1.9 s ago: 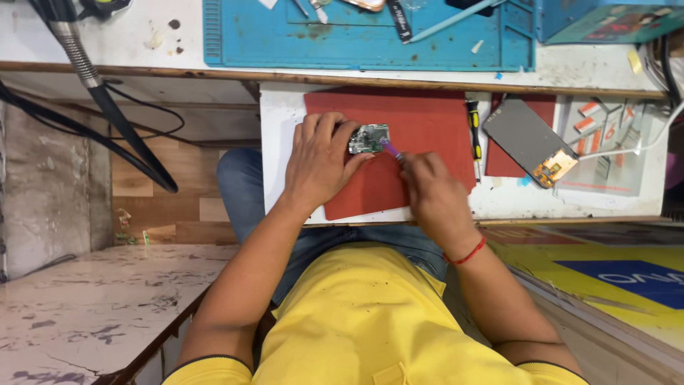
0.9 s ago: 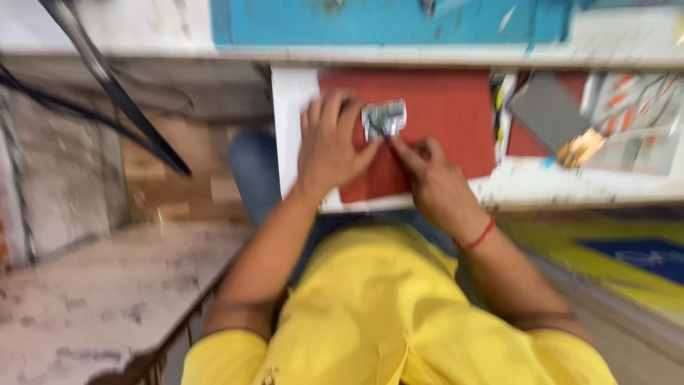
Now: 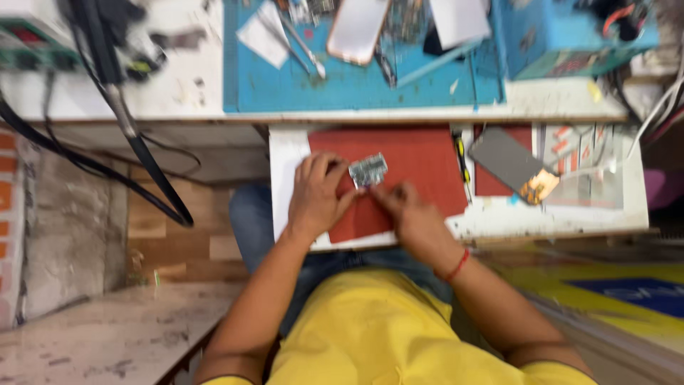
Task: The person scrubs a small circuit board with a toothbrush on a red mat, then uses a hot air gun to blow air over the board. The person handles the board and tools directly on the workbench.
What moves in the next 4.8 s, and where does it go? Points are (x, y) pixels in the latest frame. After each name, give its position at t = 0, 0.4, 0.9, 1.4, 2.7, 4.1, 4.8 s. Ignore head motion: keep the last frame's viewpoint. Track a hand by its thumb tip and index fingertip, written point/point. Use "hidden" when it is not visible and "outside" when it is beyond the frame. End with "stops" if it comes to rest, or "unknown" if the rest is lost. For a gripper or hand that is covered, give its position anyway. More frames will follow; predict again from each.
small green circuit board: (368, 171) (362, 176) (359, 176) (355, 179) (357, 183) (350, 184) (351, 190)
purple and teal toothbrush: (372, 189) (389, 175) (361, 189) (367, 187) (372, 181) (366, 186) (377, 184)
left hand: (364, 193)/(348, 163) (363, 193)/(346, 164) (361, 192)/(344, 163) (358, 196)/(341, 164) (360, 197)/(341, 169) (351, 208)/(337, 179) (351, 208)/(337, 179)
right hand: (401, 209)/(378, 180) (410, 203)/(392, 171) (395, 206)/(370, 181) (391, 207)/(369, 182) (393, 201)/(375, 177) (390, 214)/(368, 184) (396, 217)/(379, 184)

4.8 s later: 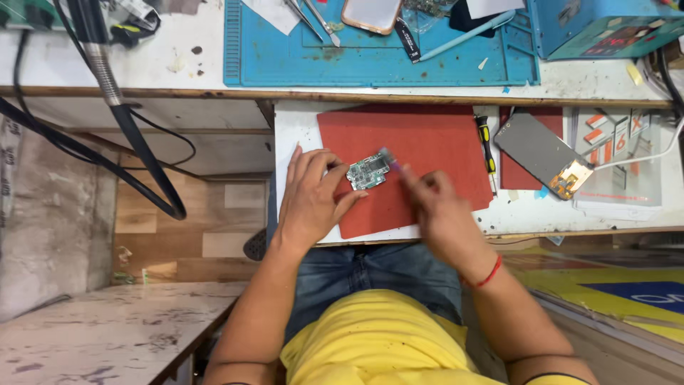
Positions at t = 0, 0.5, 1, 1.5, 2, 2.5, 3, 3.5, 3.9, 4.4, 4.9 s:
purple and teal toothbrush: (397, 167) (382, 177) (368, 183) (370, 181) (360, 168) (388, 167) (387, 161) (383, 163) (387, 178) (364, 182) (380, 176)
left hand: (365, 193)/(350, 160) (363, 194)/(350, 162) (363, 193)/(345, 156) (365, 193)/(347, 153) (360, 195)/(341, 159) (385, 277)/(356, 235) (383, 309)/(351, 264) (384, 292)/(354, 248) (381, 211)/(358, 160) (362, 191)/(348, 159) (361, 195)/(345, 162)
right hand: (413, 204)/(397, 167) (409, 200)/(388, 167) (403, 206)/(379, 178) (396, 208)/(371, 178) (387, 200)/(368, 175) (409, 197)/(395, 173) (401, 189)/(389, 164) (404, 191)/(393, 167) (404, 207)/(384, 178) (406, 205)/(378, 176) (404, 205)/(385, 177)

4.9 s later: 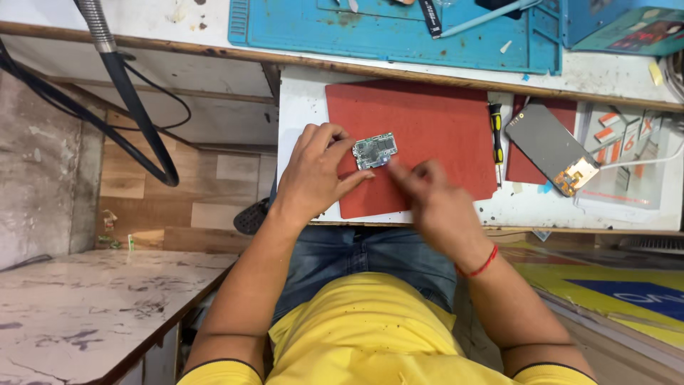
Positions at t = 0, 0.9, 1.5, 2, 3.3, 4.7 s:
purple and teal toothbrush: (387, 161) (390, 150) (379, 174) (372, 179) (392, 167) (389, 163)
right hand: (409, 193)/(392, 162) (412, 187)/(392, 159) (405, 203)/(382, 169) (400, 205)/(379, 176) (416, 201)/(391, 164) (413, 190)/(390, 163)

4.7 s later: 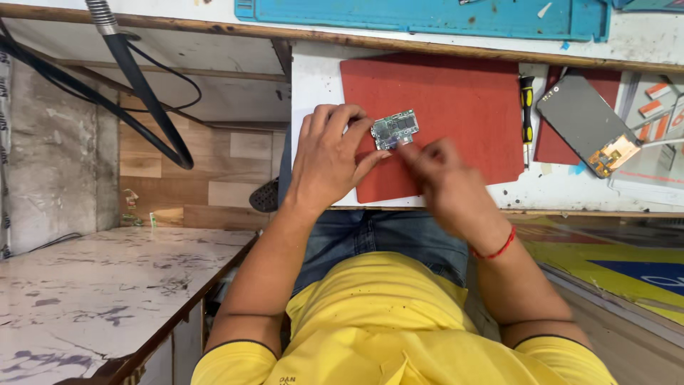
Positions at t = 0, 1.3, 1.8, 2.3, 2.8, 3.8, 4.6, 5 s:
purple and teal toothbrush: (403, 143) (404, 140) (417, 121) (413, 116) (422, 118) (406, 140) (412, 142) (417, 119)
left hand: (385, 155)/(370, 118) (385, 156)/(371, 120) (387, 159)/(374, 119) (387, 156)/(372, 117) (384, 151)/(372, 113) (383, 156)/(372, 117) (138, 123)/(121, 133) (263, 113)/(259, 121)
right hand: (428, 173)/(404, 144) (433, 178)/(407, 140) (441, 161)/(419, 126) (438, 154)/(417, 119) (450, 157)/(428, 122) (437, 170)/(406, 136) (419, 152)/(410, 135) (423, 150)/(417, 120)

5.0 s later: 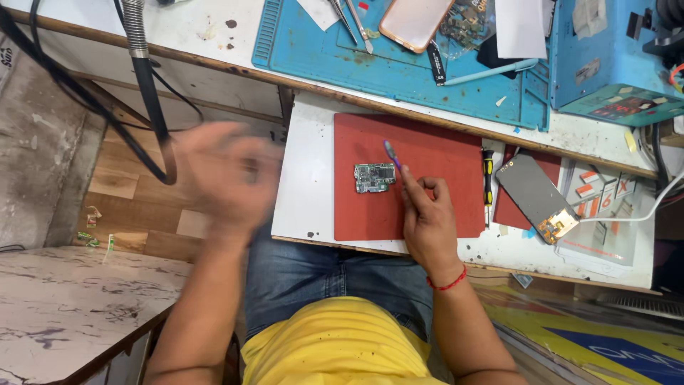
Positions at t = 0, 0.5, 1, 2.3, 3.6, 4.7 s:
purple and teal toothbrush: (400, 167) (394, 179) (385, 185) (380, 186) (400, 174) (398, 174)
left hand: (265, 146)/(260, 153) (373, 201)/(362, 162) (372, 196)/(362, 161) (371, 197)/(366, 158) (370, 195)/(363, 160) (365, 196)/(357, 164)
right hand: (404, 195)/(400, 168) (419, 214)/(400, 184) (402, 212)/(393, 185) (411, 221)/(386, 189) (423, 210)/(404, 180) (417, 210)/(401, 177)

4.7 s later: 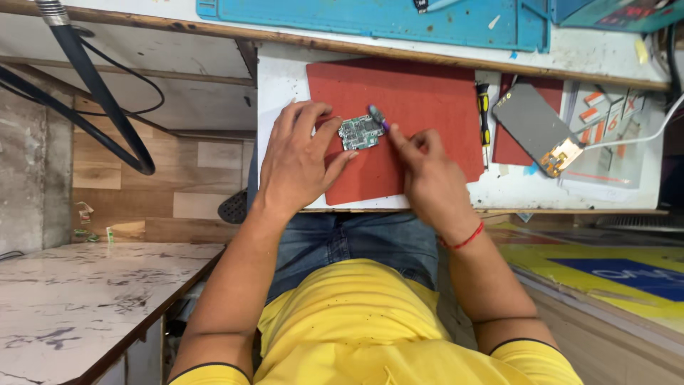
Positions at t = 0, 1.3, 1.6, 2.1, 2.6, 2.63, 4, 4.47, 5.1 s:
purple and teal toothbrush: (387, 127) (366, 145) (376, 132) (388, 129) (388, 135) (381, 147) (380, 131) (371, 145) (393, 114)
right hand: (411, 165)/(391, 130) (398, 176)/(376, 144) (405, 167)/(379, 135) (410, 163)/(392, 130) (413, 175)/(392, 139) (411, 177)/(388, 142) (405, 166)/(382, 134) (408, 173)/(382, 139) (418, 158)/(397, 122)

